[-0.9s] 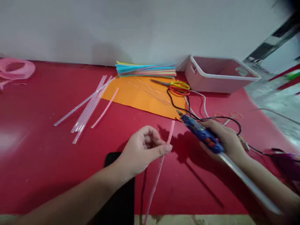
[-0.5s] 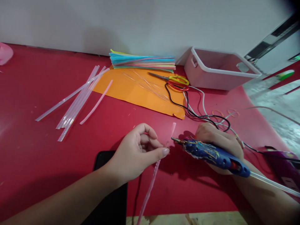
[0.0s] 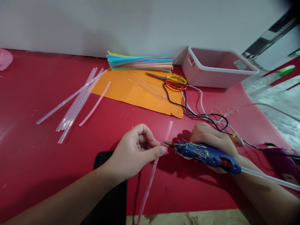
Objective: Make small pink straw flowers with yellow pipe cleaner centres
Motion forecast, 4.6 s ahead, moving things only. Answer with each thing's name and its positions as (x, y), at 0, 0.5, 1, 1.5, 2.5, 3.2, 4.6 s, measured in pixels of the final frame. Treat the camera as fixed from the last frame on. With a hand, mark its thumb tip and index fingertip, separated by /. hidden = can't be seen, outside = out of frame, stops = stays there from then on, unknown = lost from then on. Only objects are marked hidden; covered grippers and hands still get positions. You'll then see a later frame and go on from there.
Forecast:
blue hot glue gun: (206, 155) (205, 155) (206, 155) (205, 155) (208, 154) (209, 150) (212, 159)
long pink straw strip: (153, 171) (153, 172) (152, 173) (152, 174) (153, 173) (150, 175) (153, 178)
left hand: (167, 148)/(150, 142) (169, 149)/(152, 143) (169, 149)/(153, 144) (169, 150)/(155, 145) (168, 152)/(156, 143) (164, 150)/(152, 149) (169, 154)/(148, 152)
right hand: (199, 157)/(189, 147) (201, 159)/(190, 147) (198, 157)/(190, 147) (198, 158)/(190, 147) (199, 154)/(192, 146) (197, 148)/(193, 145) (207, 160)/(194, 150)

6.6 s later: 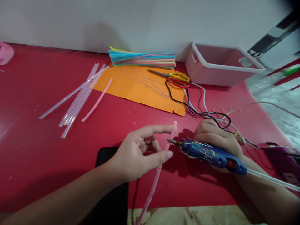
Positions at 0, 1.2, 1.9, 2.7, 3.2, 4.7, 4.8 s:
blue hot glue gun: (211, 155) (215, 155) (217, 161) (216, 159) (224, 157) (219, 158) (216, 161)
long pink straw strip: (158, 173) (165, 178) (164, 178) (164, 178) (165, 176) (165, 179) (165, 179)
left hand: (172, 153)/(173, 131) (178, 170)/(179, 132) (180, 169)/(179, 129) (178, 168)/(179, 128) (178, 163)/(175, 124) (179, 170)/(180, 129) (180, 170)/(179, 129)
right hand: (201, 152)/(194, 145) (209, 160)/(196, 147) (201, 153)/(196, 150) (201, 152)/(194, 147) (209, 149)/(203, 145) (204, 149)/(198, 146) (203, 151)/(196, 148)

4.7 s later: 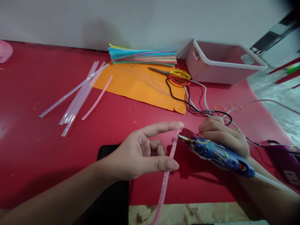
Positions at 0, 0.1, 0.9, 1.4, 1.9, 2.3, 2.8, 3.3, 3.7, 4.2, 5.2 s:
blue hot glue gun: (219, 156) (217, 159) (213, 155) (215, 155) (216, 160) (214, 157) (214, 156) (216, 156) (216, 156) (216, 155) (230, 159)
left hand: (180, 167)/(180, 126) (180, 167)/(180, 126) (180, 166)/(180, 126) (180, 168)/(179, 127) (181, 169)/(180, 128) (181, 169)/(181, 127) (181, 169)/(179, 128) (181, 168)/(180, 128) (181, 170)/(181, 128) (181, 168)/(181, 128) (177, 157)/(170, 124)
right hand: (205, 146)/(198, 143) (203, 148)/(197, 145) (202, 145)/(196, 142) (203, 145)/(196, 143) (203, 149)/(196, 147) (201, 147)/(195, 144) (202, 145)/(196, 144) (205, 145)/(197, 143) (204, 146)/(198, 143) (205, 146)/(198, 143) (210, 147)/(205, 143)

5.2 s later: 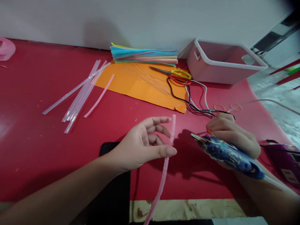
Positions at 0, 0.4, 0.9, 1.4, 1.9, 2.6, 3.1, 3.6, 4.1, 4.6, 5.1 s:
blue hot glue gun: (229, 156) (211, 149) (210, 150) (208, 149) (208, 149) (209, 149) (211, 148) (213, 147) (214, 147) (215, 146) (216, 144)
long pink straw strip: (165, 170) (156, 167) (157, 168) (153, 168) (151, 168) (150, 168) stops
left hand: (177, 153)/(171, 122) (173, 141)/(167, 135) (173, 142)/(167, 140) (171, 142)/(167, 139) (170, 144)/(168, 137) (168, 143)/(169, 137) (168, 143)/(170, 135) (168, 143)/(173, 134) (168, 144)/(175, 133) stops
right hand: (209, 144)/(204, 141) (202, 141)/(196, 139) (200, 140)/(194, 139) (199, 141)/(193, 138) (198, 141)/(193, 139) (201, 142)/(194, 138) (204, 141)/(196, 138) (204, 141)/(198, 137) (204, 140)/(198, 137) (205, 140)/(199, 136) (205, 140)/(201, 135)

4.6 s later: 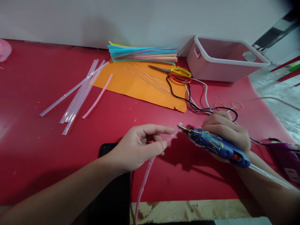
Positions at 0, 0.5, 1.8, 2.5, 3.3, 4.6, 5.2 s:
blue hot glue gun: (217, 146) (218, 144) (208, 149) (210, 147) (209, 140) hidden (205, 154)
left hand: (166, 145)/(175, 133) (167, 145)/(176, 133) (169, 141)/(171, 132) (167, 142)/(172, 132) (167, 141)/(173, 131) (165, 141)/(167, 129) (166, 150)/(171, 130)
right hand: (206, 140)/(200, 136) (206, 140)/(202, 135) (200, 142)/(194, 137) (204, 139)/(197, 136) (201, 136)/(198, 131) unknown

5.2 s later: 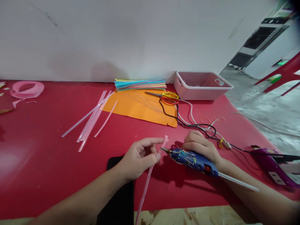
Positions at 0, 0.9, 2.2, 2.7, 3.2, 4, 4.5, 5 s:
blue hot glue gun: (192, 161) (195, 159) (197, 157) (197, 157) stops
right hand: (185, 155)/(180, 152) (187, 152)/(182, 150) (190, 152)/(185, 148) (190, 151)/(185, 148) (191, 150)/(185, 147) (193, 152)/(185, 147) stops

